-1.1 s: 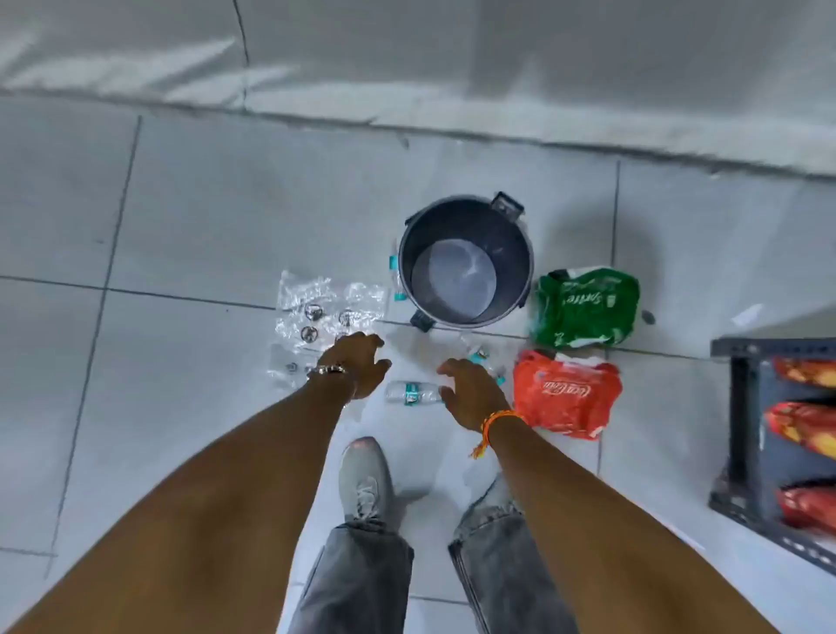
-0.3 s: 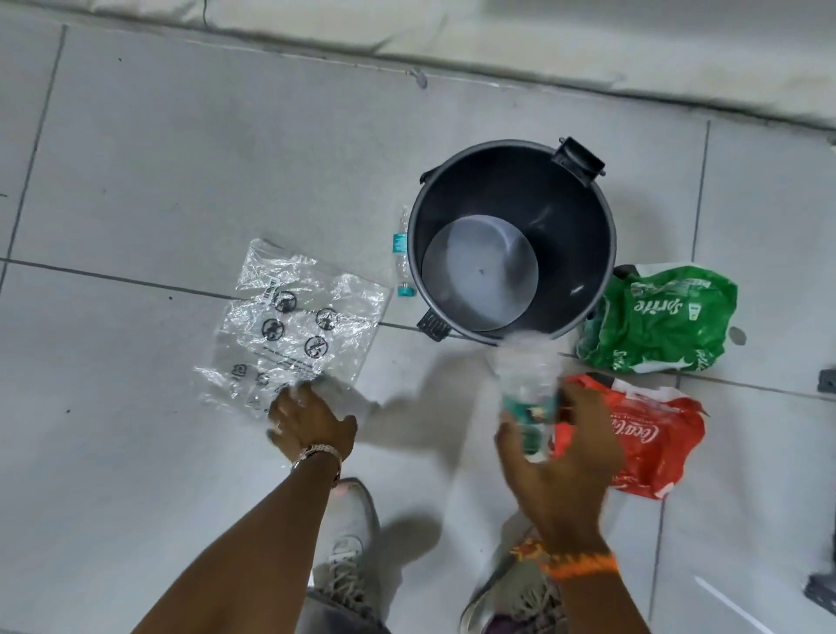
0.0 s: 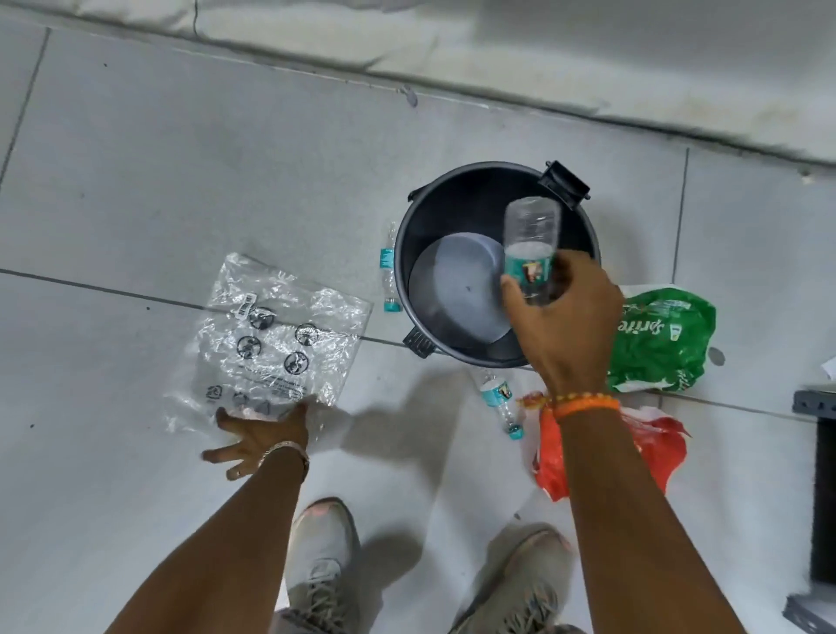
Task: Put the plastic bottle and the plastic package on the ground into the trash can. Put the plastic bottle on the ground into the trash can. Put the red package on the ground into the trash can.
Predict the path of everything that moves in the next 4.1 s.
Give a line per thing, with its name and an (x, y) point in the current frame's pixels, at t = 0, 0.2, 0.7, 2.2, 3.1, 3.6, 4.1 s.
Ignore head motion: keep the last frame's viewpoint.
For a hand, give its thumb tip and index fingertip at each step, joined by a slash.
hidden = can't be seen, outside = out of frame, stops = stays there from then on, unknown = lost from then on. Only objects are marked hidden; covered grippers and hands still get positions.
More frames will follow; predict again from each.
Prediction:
small clear bottle with teal label: (530, 251) (493, 259) (483, 283) (483, 283) (483, 283) (483, 283) hidden
clear printed plastic bag: (272, 346) (265, 336) (286, 304) (447, 298) (447, 298) (447, 298) hidden
small clear bottle with teal label: (498, 399) (498, 399) (498, 399) (564, 365) (496, 254) (496, 254) hidden
red Coca-Cola package: (627, 451) (627, 451) (627, 451) (627, 451) (610, 451) (600, 450) (467, 267)
left hand: (312, 401)/(232, 410) (290, 415)/(233, 400) (240, 349)/(229, 364) (383, 279)/(378, 253) (397, 295)/(388, 264) (397, 295)/(390, 264) (408, 283)/(392, 264)
right hand: (507, 276)/(536, 267) (478, 271)/(518, 266) (549, 320)/(565, 311) (541, 373)/(564, 375) unknown

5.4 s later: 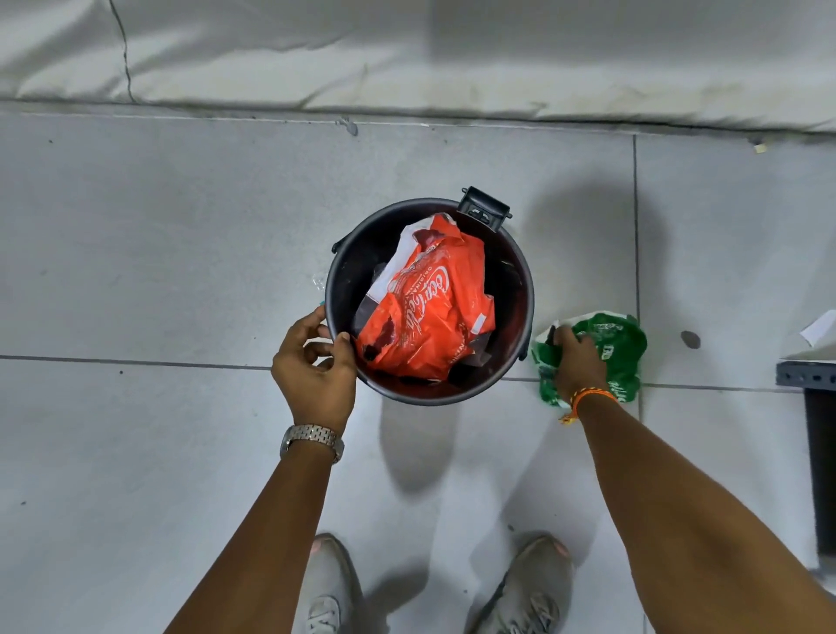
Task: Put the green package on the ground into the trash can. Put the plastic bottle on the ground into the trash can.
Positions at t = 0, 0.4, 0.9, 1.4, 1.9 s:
green Sprite package: (594, 356) (510, 256) (437, 298) (409, 307) (409, 307)
small clear bottle with teal label: (314, 291) (314, 291) (314, 291) (295, 295) (277, 300)
left hand: (339, 335)/(328, 308) (324, 308)/(331, 290) (324, 309)/(334, 293) (277, 288)/(273, 265) (242, 463)/(246, 451)
right hand: (564, 370)/(555, 342) (491, 319)/(494, 256) (381, 361)/(399, 294) (303, 390)/(304, 352) (255, 331)/(239, 294)

